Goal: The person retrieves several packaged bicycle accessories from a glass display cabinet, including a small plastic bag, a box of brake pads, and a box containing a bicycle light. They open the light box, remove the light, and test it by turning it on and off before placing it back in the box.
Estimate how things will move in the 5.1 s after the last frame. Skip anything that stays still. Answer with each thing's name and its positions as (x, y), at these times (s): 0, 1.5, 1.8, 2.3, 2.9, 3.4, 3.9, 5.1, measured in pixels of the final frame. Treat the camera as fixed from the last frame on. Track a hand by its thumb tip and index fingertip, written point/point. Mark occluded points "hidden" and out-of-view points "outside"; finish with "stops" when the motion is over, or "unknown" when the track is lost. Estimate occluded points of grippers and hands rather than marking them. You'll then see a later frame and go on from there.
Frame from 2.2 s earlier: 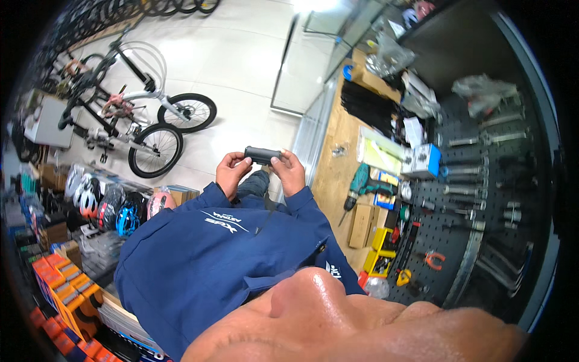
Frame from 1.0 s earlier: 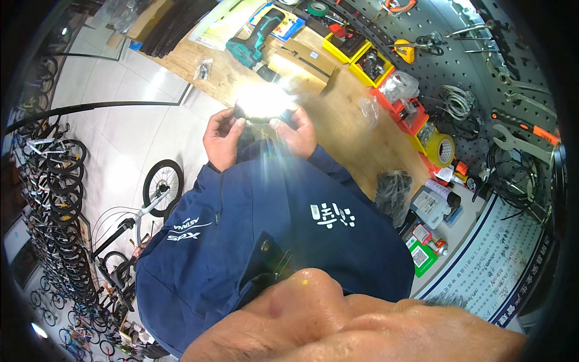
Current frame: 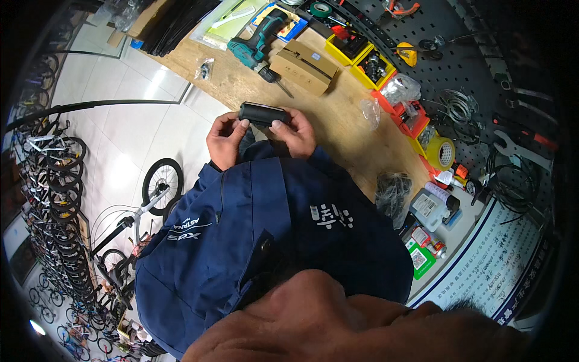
black bicycle light: (264, 115) (265, 115) (264, 115) (264, 115) (264, 117) (264, 116) (270, 116) (347, 99)
left hand: (245, 123)/(238, 115) (246, 122)/(238, 114) (246, 122)/(238, 114) (246, 122)/(238, 113) (246, 123)/(238, 114) (247, 123)/(240, 115) (250, 123)/(242, 112) (293, 31)/(290, 24)
right hand: (275, 124)/(277, 111) (276, 123)/(277, 110) (275, 122)/(277, 111) (275, 123)/(277, 112) (275, 124)/(276, 114) (277, 124)/(277, 112) (281, 123)/(281, 111) (350, 104)/(352, 100)

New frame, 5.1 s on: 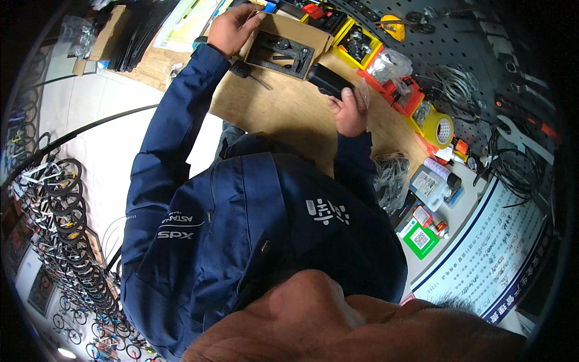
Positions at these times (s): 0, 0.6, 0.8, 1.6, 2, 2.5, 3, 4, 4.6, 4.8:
black bicycle light: (330, 82) (280, 56) (279, 58) (281, 60) (277, 58) (276, 59) (275, 57) (274, 57) (282, 47) (275, 54)
left hand: (259, 18)/(256, 11) (264, 9)/(262, 4) (264, 10)/(262, 6) (264, 12)/(262, 8) (263, 13)/(263, 8) (262, 12)/(262, 7) (259, 17)/(260, 12) (248, 60)/(251, 54) stops
right hand: (334, 88)/(337, 83) (286, 69)/(296, 51) (284, 71)/(293, 52) (289, 53)/(300, 51) (286, 48)/(297, 52) (281, 66)/(289, 52) (282, 65)/(291, 54) (282, 65)/(290, 53) (291, 59)/(299, 49) (284, 63)/(292, 52)

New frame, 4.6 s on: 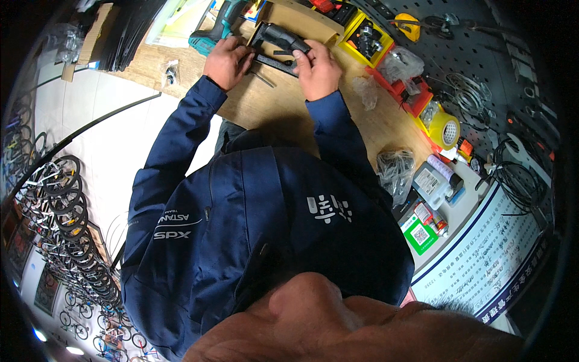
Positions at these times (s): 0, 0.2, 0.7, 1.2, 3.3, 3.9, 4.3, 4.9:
black bicycle light: (286, 41) (279, 47) (276, 49) (277, 48) (313, 47) (312, 50) (313, 51) (304, 45)
left hand: (250, 54)/(251, 49) (250, 54)/(250, 50) (252, 54)/(251, 50) (253, 55)/(252, 50) (286, 76)/(294, 62) (283, 74)/(293, 63) (287, 75)/(296, 61) (255, 65)/(262, 51)
right hand: (296, 54)/(305, 44) (288, 57)/(297, 46) (285, 59)/(294, 47) (294, 60)/(298, 49) (335, 60)/(329, 53) (332, 61)/(327, 54) (334, 62)/(329, 54) (316, 63)/(325, 49)

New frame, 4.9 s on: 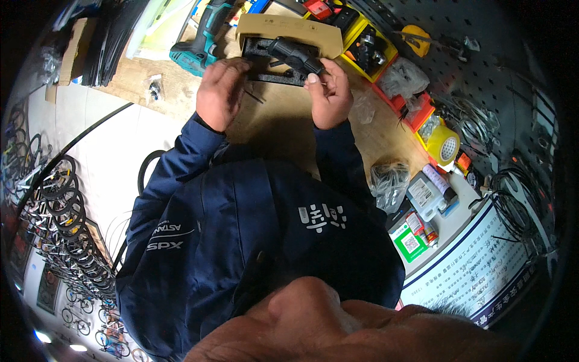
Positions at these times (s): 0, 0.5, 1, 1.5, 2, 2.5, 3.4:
black bicycle light: (296, 57) (270, 63) stops
left hand: (241, 80)/(249, 65) (246, 65)/(249, 51) (248, 66)/(253, 52) (249, 63)/(251, 53) (242, 49)/(234, 34) (247, 33)/(241, 21) (250, 38)/(242, 21)
right hand: (310, 76)/(320, 60) (291, 71)/(292, 55) (289, 69)/(292, 56) (293, 66)/(296, 55) (321, 60)/(338, 47) (287, 49)/(274, 37) (328, 61)/(331, 59)

